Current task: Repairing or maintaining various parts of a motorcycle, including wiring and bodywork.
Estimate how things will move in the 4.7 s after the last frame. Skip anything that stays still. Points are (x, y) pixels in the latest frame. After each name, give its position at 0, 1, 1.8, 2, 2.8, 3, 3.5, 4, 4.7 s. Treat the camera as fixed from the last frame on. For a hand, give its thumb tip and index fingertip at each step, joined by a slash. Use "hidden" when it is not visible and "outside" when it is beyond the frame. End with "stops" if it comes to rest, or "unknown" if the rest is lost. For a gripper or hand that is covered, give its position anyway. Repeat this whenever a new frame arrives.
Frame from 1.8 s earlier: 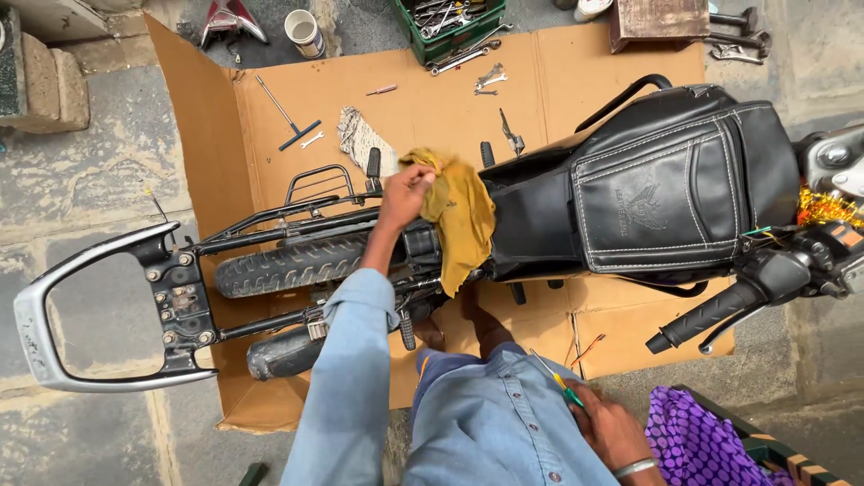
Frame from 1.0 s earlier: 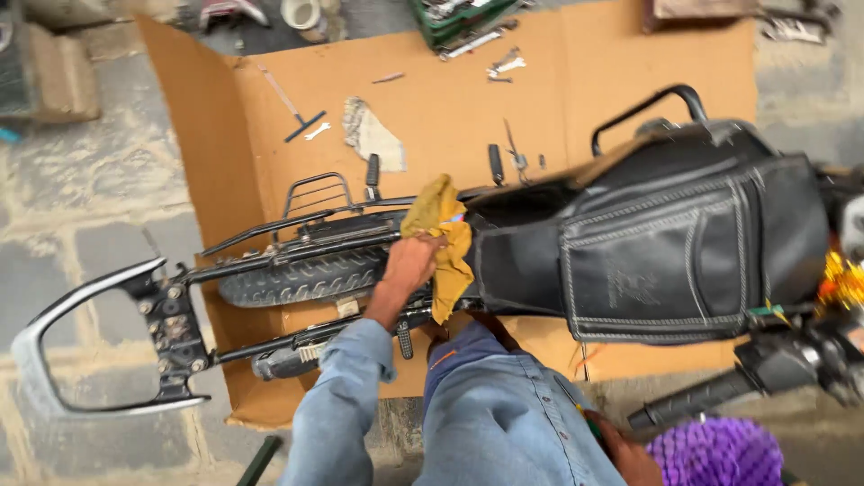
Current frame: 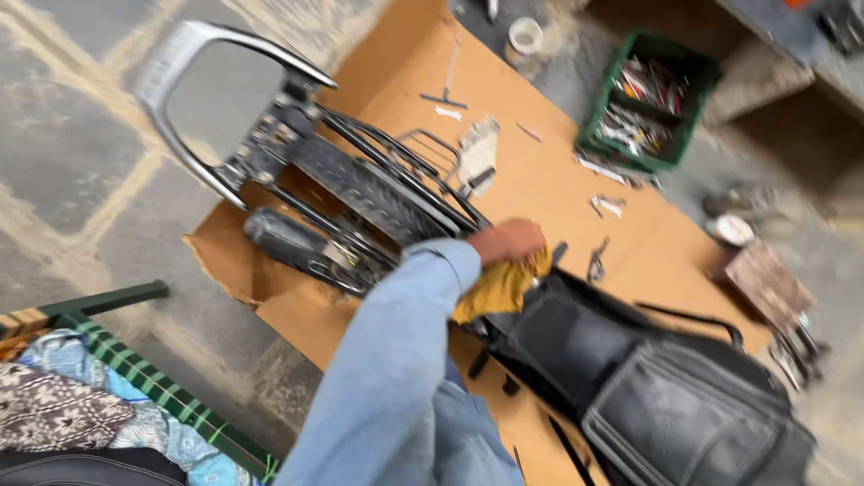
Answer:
yellow printed cloth rag: (502, 286) (474, 332) (487, 295) (483, 315) (481, 314) (483, 316) (480, 311) (482, 319) (476, 318)
green and yellow screwdriver: hidden outside hidden hidden (501, 370) (499, 345) (512, 352) (508, 363) (497, 347)
left hand: (531, 258)/(530, 254) (478, 351)/(472, 349) (496, 325)/(496, 298) (485, 337)/(492, 310) (452, 327)/(480, 298) (455, 327)/(484, 298) (486, 328)/(473, 315) (485, 341)/(481, 330) (471, 314)/(476, 315)

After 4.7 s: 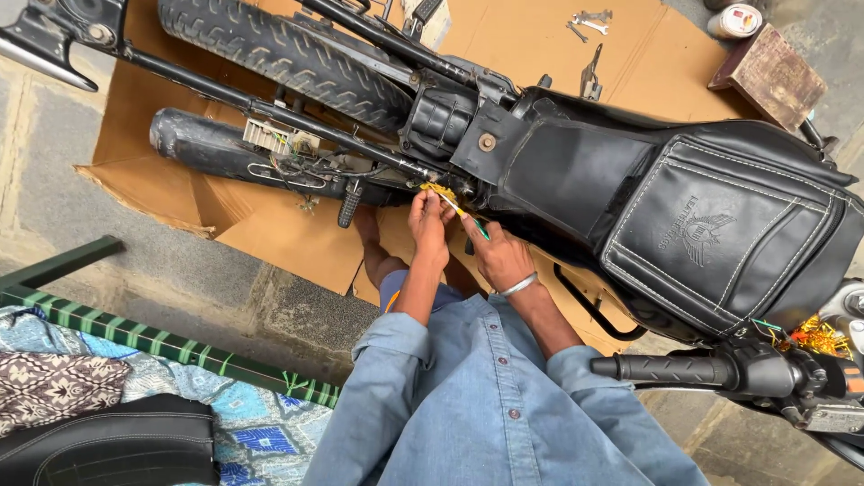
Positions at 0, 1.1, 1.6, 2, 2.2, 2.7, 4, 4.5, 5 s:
yellow printed cloth rag: (440, 194) (338, 273) (297, 159) (286, 135) (300, 133) (327, 141) (306, 149) (301, 148) (317, 142)
green and yellow screwdriver: (466, 217) (450, 257) (336, 217) (262, 144) (276, 143) hidden (289, 194) (336, 277) (368, 293)
left hand: (433, 191)/(439, 190) (248, 260)/(251, 256) (246, 145)/(247, 142) (237, 102)/(234, 102) (250, 111)/(233, 106) (284, 122)/(290, 128) (268, 144)/(261, 146) (228, 117)/(248, 105) (252, 130)/(283, 122)
right hand: (483, 246)/(465, 215) (460, 271)/(453, 249) (348, 238)/(339, 214) (263, 163)/(261, 140) (274, 168)/(272, 140) (250, 154)/(261, 151) (294, 217)/(289, 189) (341, 294)/(342, 271) (370, 314)/(374, 292)

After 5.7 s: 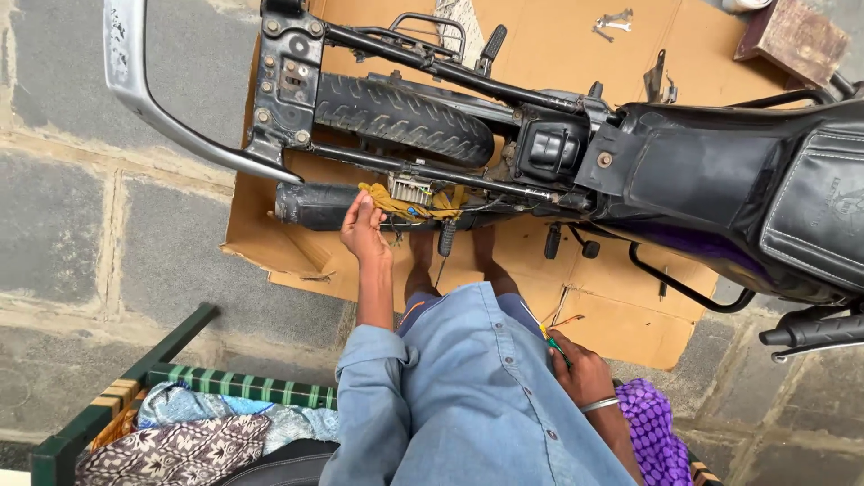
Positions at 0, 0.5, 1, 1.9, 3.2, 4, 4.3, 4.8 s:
yellow printed cloth rag: (412, 204) (428, 203) (425, 214) (446, 241) (434, 453) (407, 368) (440, 349) (520, 314)
green and yellow screwdriver: (547, 335) (546, 336) (541, 329) (574, 352) (504, 308) hidden hidden hidden
left hand: (367, 198)/(362, 190) (397, 194)/(383, 171) (385, 205)/(382, 192) (418, 264)/(413, 276) outside (415, 410)/(402, 404) (444, 390)/(431, 365) (522, 363)/(530, 347)
right hand: (551, 352)/(550, 332) (549, 349)/(548, 329) (546, 345)/(545, 324) (571, 362)/(576, 341) (499, 313)/(499, 309) (457, 349)/(446, 320) (462, 360)/(446, 342) (513, 358)/(508, 326)

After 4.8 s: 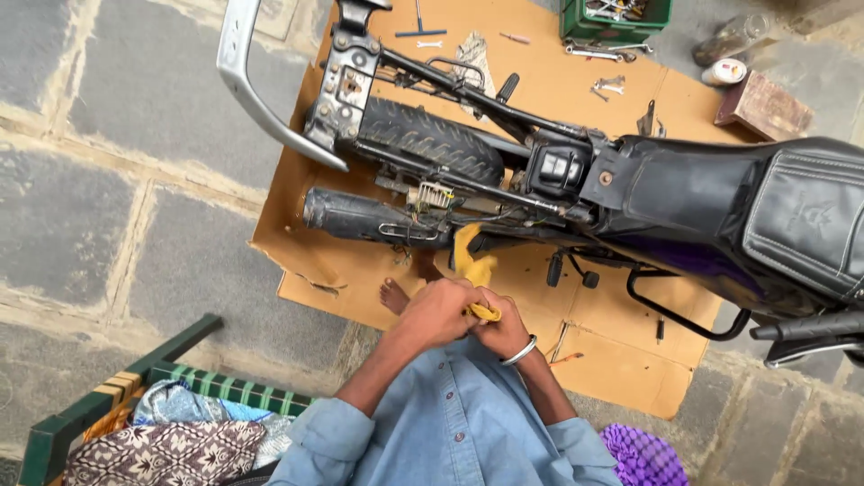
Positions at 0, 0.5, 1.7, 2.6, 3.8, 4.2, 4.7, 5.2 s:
yellow printed cloth rag: (473, 274) (479, 243) (483, 135) (497, 168) (508, 132) (512, 101) (476, 92) (477, 65)
left hand: (472, 316)/(480, 301) (482, 215)/(477, 219) (325, 57)/outside (315, 56)/outside (289, 49)/outside (290, 47)/outside (295, 40)/outside (297, 42)/outside
right hand: (466, 316)/(463, 287) (499, 264)/(485, 238) (553, 107)/(557, 110) (521, 153)/(526, 139) (534, 97)/(528, 62) (493, 114)/(495, 79) (434, 78)/(418, 38) (465, 82)/(456, 38)

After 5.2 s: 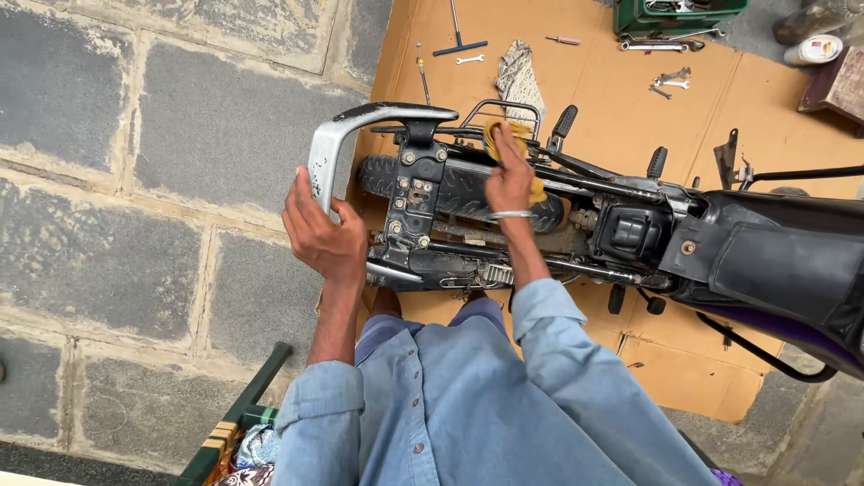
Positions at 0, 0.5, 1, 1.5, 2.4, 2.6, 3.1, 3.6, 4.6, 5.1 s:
yellow printed cloth rag: (516, 155) (453, 189) (475, 189) (450, 236) (444, 249) (442, 247) (450, 252) (476, 287) (387, 266) (369, 269)
left hand: (326, 200)/(298, 170) (336, 197)/(307, 167) (329, 208)/(296, 179) (340, 234)/(308, 201) (344, 252)/(309, 221) (343, 251)/(308, 217) (358, 272)/(324, 227) (360, 262)/(315, 196) (327, 164)/(320, 103) (326, 159)/(322, 98)
right hand: (503, 172)/(491, 129) (447, 219)/(451, 175) (442, 226)/(416, 177) (445, 277)/(416, 236) (439, 288)/(416, 251) (438, 285)/(417, 249) (446, 295)/(430, 257) (471, 302)/(493, 280) (353, 291)/(371, 264) (405, 302)/(432, 300)

